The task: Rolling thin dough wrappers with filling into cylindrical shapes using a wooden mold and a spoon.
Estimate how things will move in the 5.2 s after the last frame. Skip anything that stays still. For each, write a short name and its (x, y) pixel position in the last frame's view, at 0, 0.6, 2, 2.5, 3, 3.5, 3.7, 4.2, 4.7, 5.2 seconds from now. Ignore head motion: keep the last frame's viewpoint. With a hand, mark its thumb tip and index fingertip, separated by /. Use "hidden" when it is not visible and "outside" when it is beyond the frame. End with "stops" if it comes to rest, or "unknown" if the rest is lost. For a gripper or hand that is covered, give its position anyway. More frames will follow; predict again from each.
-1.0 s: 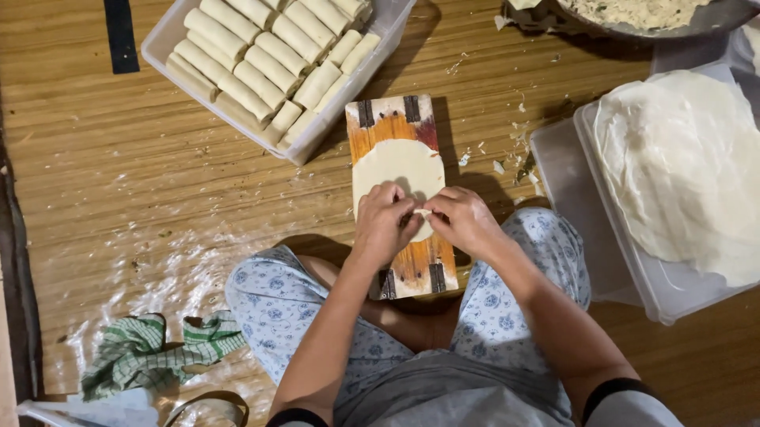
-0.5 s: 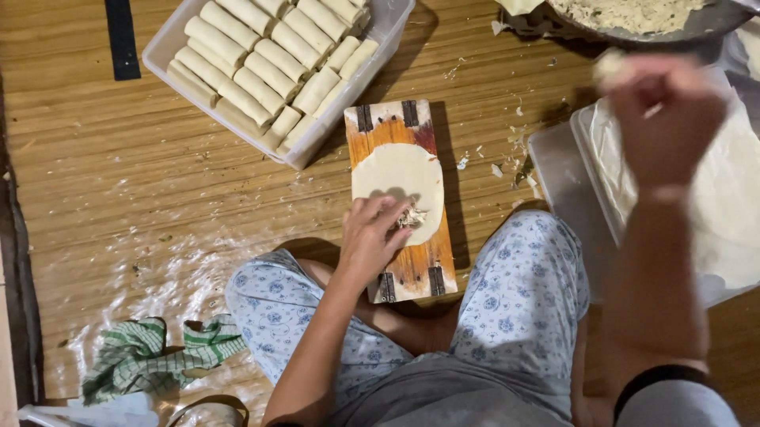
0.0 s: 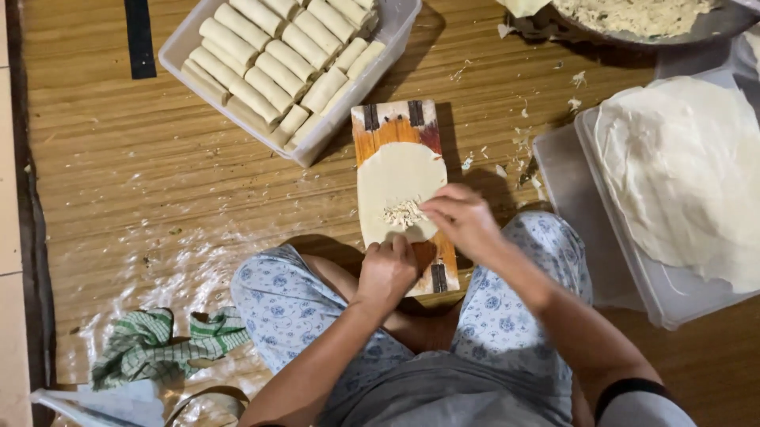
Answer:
thin dough wrapper: (401, 193) (403, 191) (406, 183) (403, 185) (401, 186) (386, 193) (382, 192) (391, 195) (380, 196) (390, 197)
left hand: (401, 248)/(403, 246) (401, 244)/(393, 237) (393, 210)/(394, 204) (425, 243)/(418, 210) (421, 231)/(428, 210) (410, 241)/(413, 209) (412, 243)/(410, 208) (405, 239)/(368, 206) (360, 232)/(353, 233) (391, 235)/(391, 228)
right hand: (430, 207)/(426, 208) (419, 235)/(419, 231) (426, 211)/(423, 202) (428, 212)/(427, 209) (444, 265)/(450, 235) (416, 281)/(435, 235) (418, 286)/(439, 236) (436, 232)/(438, 215) (374, 235)/(377, 237) (381, 195)/(384, 171)

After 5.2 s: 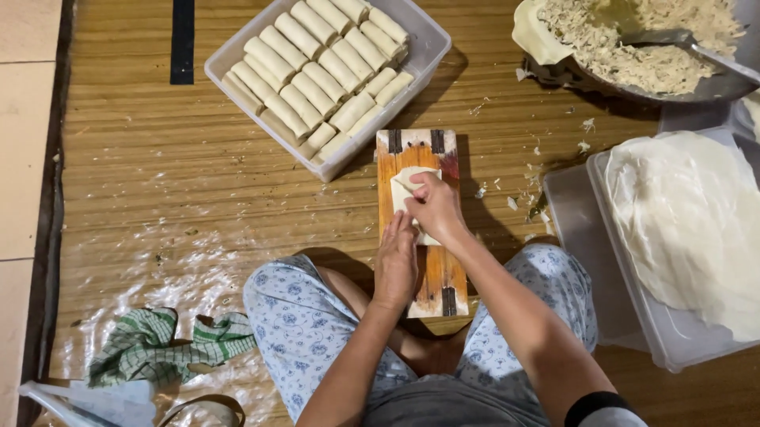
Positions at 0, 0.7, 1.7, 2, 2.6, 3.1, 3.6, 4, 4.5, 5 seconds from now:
thin dough wrapper: (414, 205) (416, 200) (424, 195) (423, 186) (419, 168) (423, 172) (421, 161) (421, 150) (427, 119) (423, 167)
left hand: (414, 241)/(415, 234) (426, 240)/(418, 221) (429, 235)/(427, 223) (421, 225)/(425, 211) (414, 202)/(418, 188) (411, 176)/(410, 165) (410, 166)/(403, 159) (415, 167)/(409, 144) (411, 110)/(406, 107) (404, 165)/(410, 156)
right hand: (404, 204)/(408, 182) (414, 202)/(415, 190) (435, 237)/(438, 225) (435, 224)/(435, 217) (432, 200)/(432, 190) (437, 177)/(435, 170) (436, 169)/(439, 163) (426, 161)/(431, 148) (429, 128)/(426, 113) (438, 168)/(432, 167)

